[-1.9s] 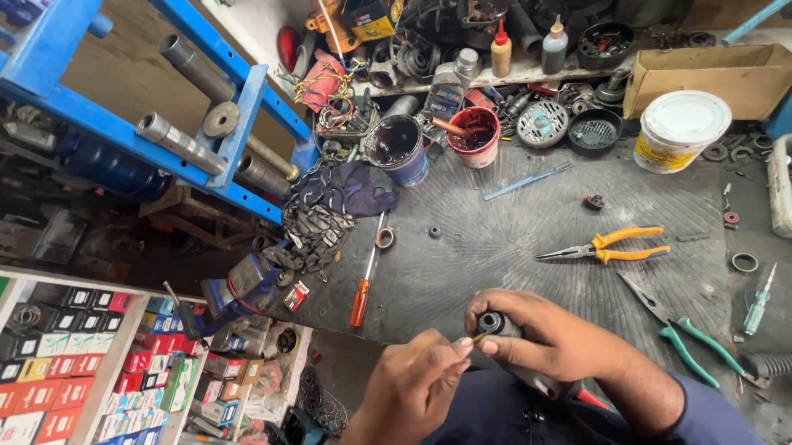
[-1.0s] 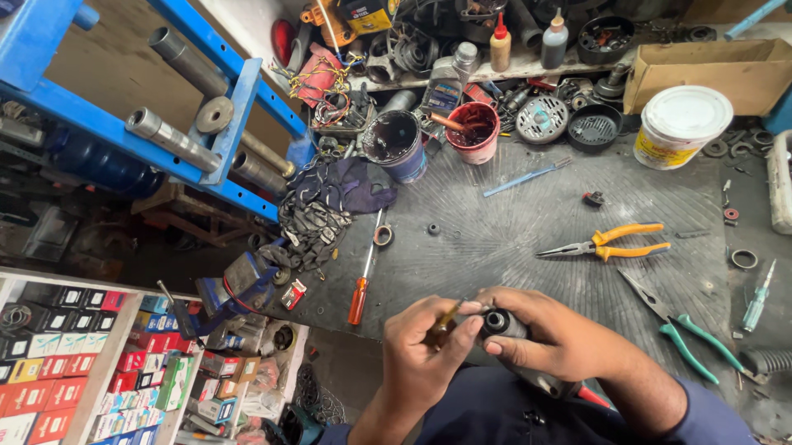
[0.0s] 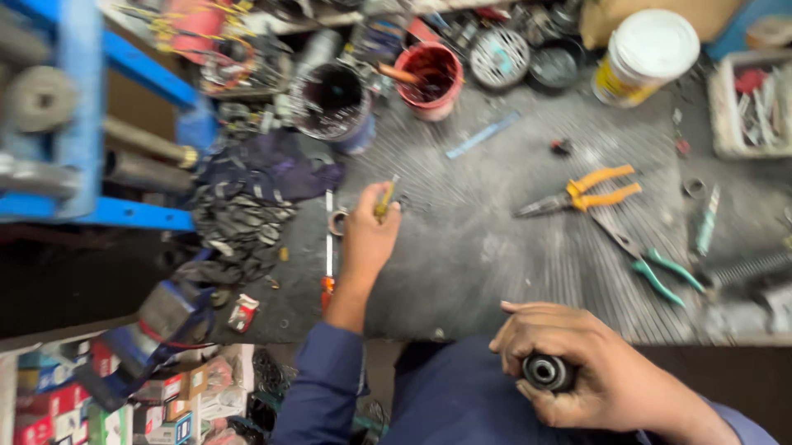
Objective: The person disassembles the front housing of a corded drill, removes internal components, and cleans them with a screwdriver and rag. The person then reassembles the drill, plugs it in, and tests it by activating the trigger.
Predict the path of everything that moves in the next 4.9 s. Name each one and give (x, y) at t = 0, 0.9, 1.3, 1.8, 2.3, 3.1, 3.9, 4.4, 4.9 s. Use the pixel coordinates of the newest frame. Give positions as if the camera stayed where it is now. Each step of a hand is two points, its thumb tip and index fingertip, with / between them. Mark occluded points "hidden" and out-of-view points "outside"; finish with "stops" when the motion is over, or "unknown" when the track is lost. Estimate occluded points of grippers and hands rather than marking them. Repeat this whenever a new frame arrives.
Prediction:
corded drill: (551, 375) (541, 385) (542, 372) (548, 366) (538, 374) (555, 367) (551, 362) stops
yellow screwdriver: (385, 201) (512, 404) (534, 405) (555, 395) (532, 394) (498, 392) (496, 370) (485, 365) (482, 369)
black chuck sleeve: (543, 370) (536, 380) (535, 367) (542, 362) (531, 370) (547, 362) (544, 357) (543, 348) (539, 352)
left hand: (397, 202)/(387, 184) (464, 443)/(492, 413) (491, 443)/(503, 428) outside/(512, 433) outside (493, 420)/(495, 410) (498, 397)/(505, 391) (490, 390)/(525, 381) (486, 388)/(516, 385)
right hand: (534, 400)/(525, 371) (504, 404)/(515, 363) (518, 390)/(518, 357) (524, 390)/(522, 347) (510, 388)/(513, 351) (526, 382)/(532, 348) (536, 385)/(512, 352) (536, 379)/(521, 348) (533, 382)/(519, 353)

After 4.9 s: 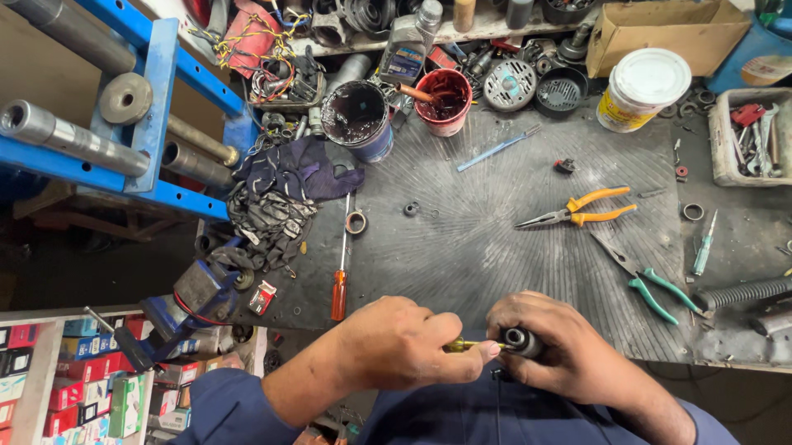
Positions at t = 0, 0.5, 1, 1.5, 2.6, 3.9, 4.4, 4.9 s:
corded drill: (525, 344) (535, 328) (525, 333) (510, 349) (527, 341) (528, 356) (535, 332) (542, 314)
yellow screwdriver: (463, 345) (484, 346) (457, 312) (499, 324) (508, 318) hidden (494, 288) hidden
black chuck sleeve: (517, 339) (532, 324) (524, 326) (508, 346) (512, 341) (515, 362) (527, 317) (538, 275)
left hand: (466, 363)/(491, 360) (497, 357)/(515, 347) (461, 329)/(465, 302) (469, 313)/(487, 313) (500, 306)/(495, 308) (494, 335)/(491, 335) (482, 296)/(482, 288) (380, 232)/(367, 225)
right hand: (511, 365)/(499, 337) (518, 350)/(507, 321) (500, 348)/(500, 311) (488, 363)/(491, 333) (506, 358)/(508, 336) (510, 376)/(508, 355) (511, 329)/(506, 317) (526, 287)/(516, 270)

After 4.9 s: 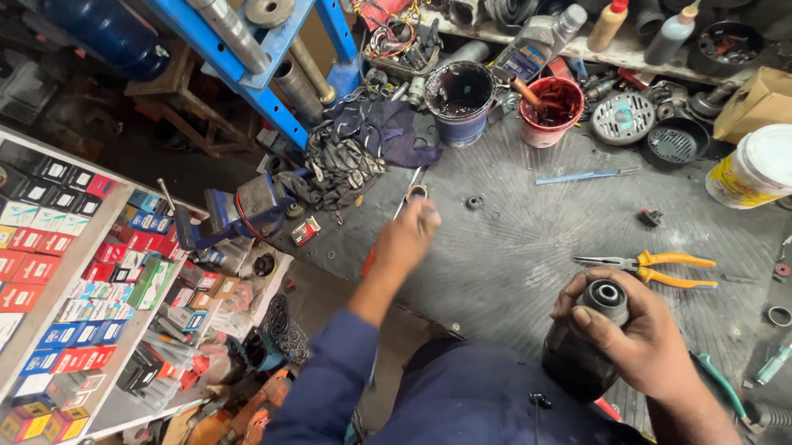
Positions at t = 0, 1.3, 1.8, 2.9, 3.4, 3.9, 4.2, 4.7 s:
corded drill: (584, 346) (570, 358) (576, 339) (586, 342) (584, 337) (581, 331) (577, 336) (573, 342)
yellow screwdriver: hidden (482, 205) (478, 214) (449, 217) (473, 198) (536, 307) (549, 321) (555, 344)
black chuck sleeve: (605, 298) (587, 322) (576, 320) (477, 193) (480, 185) stops
left hand: (441, 213)/(431, 202) (490, 200)/(499, 194) (514, 215)/(514, 199) (465, 175)/(484, 193) (482, 191)/(494, 158) (571, 339)/(611, 288) (570, 339)/(596, 304) (566, 346)/(578, 312)
right hand: (578, 313)/(572, 293) (559, 343)/(565, 312) (546, 349)/(560, 299) (557, 353)/(557, 307) (557, 353)/(556, 312) (555, 349)/(555, 302) (552, 358)/(547, 303) (546, 361)/(541, 307)

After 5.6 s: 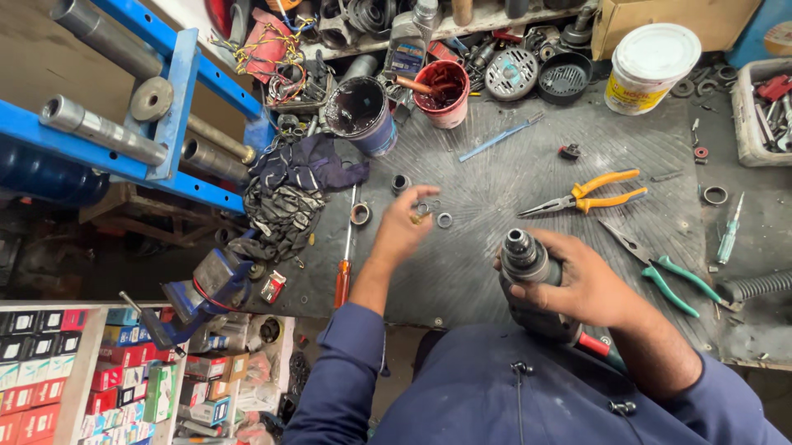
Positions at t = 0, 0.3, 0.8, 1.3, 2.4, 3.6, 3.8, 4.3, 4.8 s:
corded drill: (538, 297) (538, 303) (540, 304) (540, 308) (536, 314) (541, 320) (542, 314) stops
yellow screwdriver: (420, 216) (445, 272) (401, 276) (443, 282) (447, 326) (421, 344) (380, 309) (397, 257) (469, 256)
left hand: (434, 216)/(442, 189) (495, 258)/(486, 228) (425, 278)/(409, 256) (463, 295)/(442, 265) (480, 320)/(458, 305) (452, 339)/(420, 327) (402, 304)/(376, 292) (418, 259)/(417, 252) (499, 289)/(507, 238)
right hand: (516, 294)/(502, 260) (537, 278)/(505, 221) (529, 274)/(490, 267) (518, 278)/(495, 273) (506, 289)/(483, 280) (505, 303)/(482, 289) (515, 287)/(487, 274) (524, 260)/(496, 261) (572, 239)/(493, 239)

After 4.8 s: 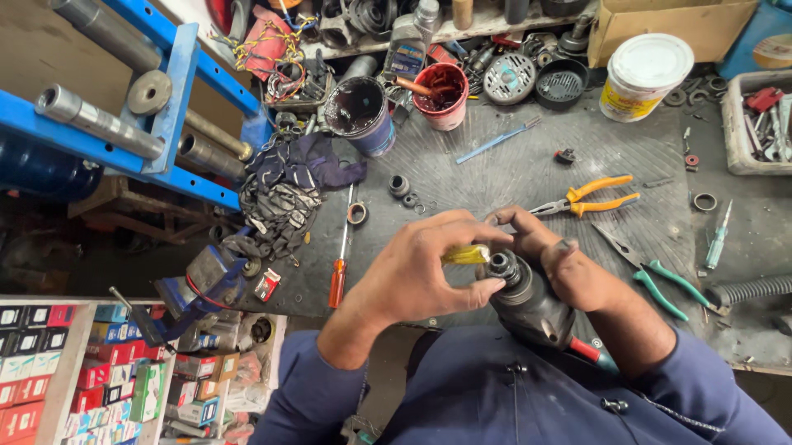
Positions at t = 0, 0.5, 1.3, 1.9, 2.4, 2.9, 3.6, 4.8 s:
yellow screwdriver: (468, 255) (466, 240) (407, 213) (385, 223) stops
coil spring: (506, 271) (488, 261) (413, 214) (417, 222) stops
dark striped rag: (286, 163) (286, 163) (286, 163) (286, 163) (286, 163) (284, 174) (285, 211) (493, 261)
purple cloth: (332, 164) (332, 164) (332, 164) (332, 164) (332, 164) (307, 167) (310, 224) (325, 202)
left hand: (497, 289)/(506, 238) (473, 279)/(479, 236) (419, 227)/(417, 201) (418, 268)/(375, 228) (339, 202)/(304, 166) (271, 153)/(259, 148) (270, 229)/(275, 195) (497, 266)/(525, 253)
right hand: (569, 241)/(490, 240) (571, 244)/(492, 224) (584, 237)/(491, 229) (554, 311)/(509, 243) (524, 339)/(525, 254) (528, 324)/(554, 259) (519, 324)/(546, 259) (517, 330)/(532, 267)

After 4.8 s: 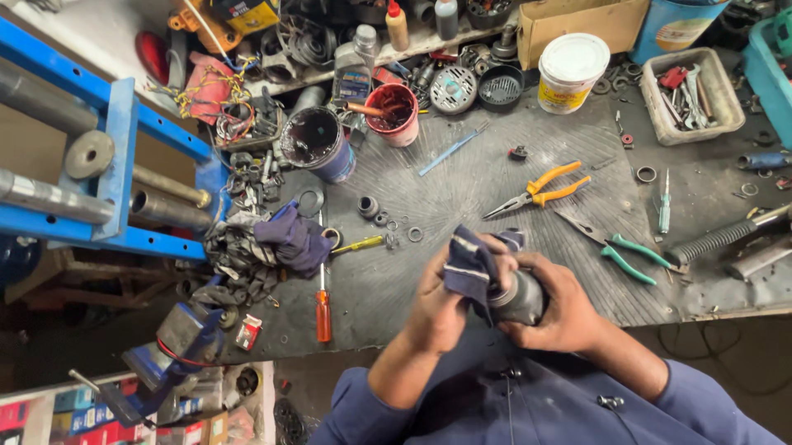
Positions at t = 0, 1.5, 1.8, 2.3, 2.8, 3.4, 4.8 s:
corded drill: (520, 299) (515, 307) (514, 298) (508, 288) (505, 282) (505, 294) (497, 297)
dark striped rag: (473, 263) (503, 257) (495, 260) (465, 258) (415, 277) (468, 265) (428, 275)
left hand: (478, 267)/(501, 250) (484, 233)/(516, 232) (480, 286)/(501, 239) (418, 278)/(422, 268) (413, 261)/(414, 234) (480, 286)/(470, 256) (387, 265)/(393, 255)
right hand: (506, 325)/(509, 262) (500, 330)/(504, 286) (504, 325)/(501, 263) (504, 317)/(503, 257) (502, 316)/(499, 252) (500, 333)/(496, 263) (498, 334)/(499, 268)

